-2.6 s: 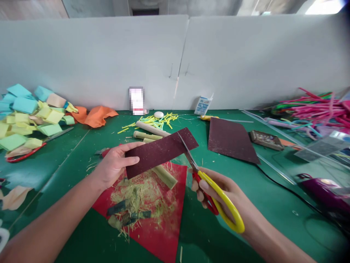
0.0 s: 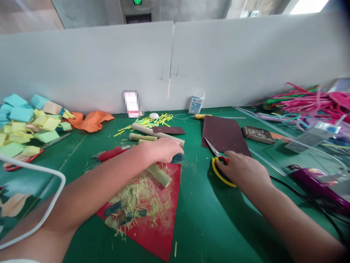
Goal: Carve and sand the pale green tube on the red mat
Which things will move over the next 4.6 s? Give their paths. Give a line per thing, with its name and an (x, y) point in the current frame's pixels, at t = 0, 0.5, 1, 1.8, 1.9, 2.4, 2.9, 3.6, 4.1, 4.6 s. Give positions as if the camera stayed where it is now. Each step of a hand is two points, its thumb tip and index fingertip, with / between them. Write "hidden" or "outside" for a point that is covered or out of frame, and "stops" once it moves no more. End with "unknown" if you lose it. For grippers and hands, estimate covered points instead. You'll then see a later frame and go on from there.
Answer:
small sandpaper piece with blue-gray back: (177, 158) (179, 159) (182, 150) (133, 148) (134, 151) (139, 157) (132, 159) (138, 159) (135, 161) (133, 158)
pale green tube: (158, 174) (158, 174) (158, 174) (153, 168) (153, 168) (156, 171) (153, 168) stops
left hand: (169, 156)/(183, 157) (170, 158)/(183, 158) (178, 147)/(177, 150) (125, 147)/(125, 151) (128, 151)/(129, 152) (132, 155)/(134, 155) (126, 150)/(125, 155) (143, 157)/(141, 158) (137, 159)/(144, 153) (136, 156)/(139, 154)
right hand: (218, 160)/(226, 163) (219, 156)/(224, 156) (219, 155)/(221, 152) (164, 179)/(170, 175) (164, 179)/(169, 176) (163, 180)/(166, 178) (163, 179)/(165, 176) (162, 180)/(164, 176) (163, 178)/(164, 175) (166, 179)/(165, 175)

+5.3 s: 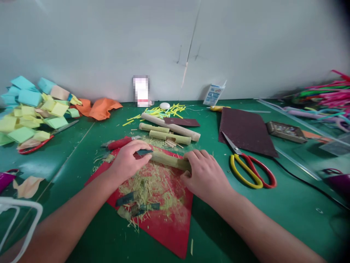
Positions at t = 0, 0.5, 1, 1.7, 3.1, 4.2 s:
right hand: (190, 171)/(186, 164) (172, 167)/(174, 158) (171, 170)/(175, 168) stops

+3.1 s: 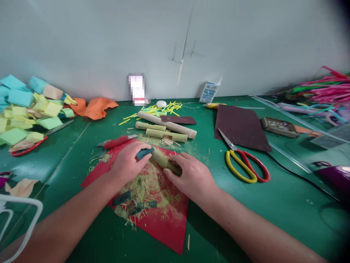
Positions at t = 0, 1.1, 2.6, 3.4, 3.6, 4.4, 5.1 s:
small sandpaper piece with blue-gray back: (144, 153) (145, 156) (153, 154) (144, 154) (145, 154) (144, 147) (145, 148)
left hand: (150, 154)/(151, 148) (151, 155)/(153, 151) (154, 158)/(157, 156) (151, 152)/(154, 147) (152, 152)/(156, 148) (150, 148)/(149, 147) (152, 147)/(150, 149)

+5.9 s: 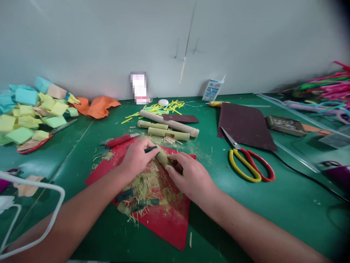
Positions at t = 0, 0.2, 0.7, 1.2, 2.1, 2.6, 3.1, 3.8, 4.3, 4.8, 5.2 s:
pale green tube: (167, 163) (167, 163) (167, 164) (170, 171) (172, 171) (169, 168) (167, 164) stops
left hand: (158, 147)/(154, 150) (158, 149)/(156, 149) (154, 151)/(157, 143) (152, 150)/(159, 141) (156, 155)/(160, 148) (153, 151)/(157, 146) (153, 150)/(157, 146) (155, 154)/(159, 150) (154, 151)/(158, 149) (155, 154)/(159, 151) (155, 155)/(161, 152)
right hand: (169, 166)/(167, 160) (169, 165)/(167, 160) (170, 165)/(168, 160) (170, 162)/(168, 157) (174, 156)/(174, 165) (168, 168)/(169, 161) (169, 172)/(170, 166) stops

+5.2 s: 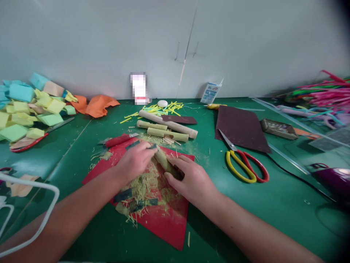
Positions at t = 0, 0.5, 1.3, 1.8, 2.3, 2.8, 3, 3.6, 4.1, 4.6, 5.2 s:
right hand: (171, 174)/(167, 166) (171, 175)/(167, 165) (172, 176)/(167, 166) (172, 176)/(168, 166) (170, 173)/(170, 166) (172, 175)/(172, 172) (171, 175)/(172, 172) stops

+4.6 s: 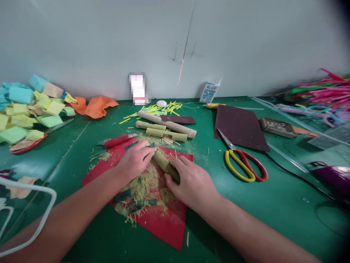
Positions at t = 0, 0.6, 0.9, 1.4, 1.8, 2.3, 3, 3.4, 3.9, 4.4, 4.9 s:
small sandpaper piece with blue-gray back: (151, 146) (148, 145) (151, 147) (149, 143) (159, 153) (146, 146) (146, 142) (144, 142) (152, 147) stops
left hand: (154, 154)/(159, 151) (152, 151)/(155, 150) (155, 155)/(159, 154) (155, 155)/(159, 153) (156, 156)/(161, 154) (150, 150)/(154, 148) (149, 151)/(154, 147) (150, 149)/(153, 145) (156, 156)/(160, 155) (153, 151)/(157, 149) (153, 152)/(157, 150)

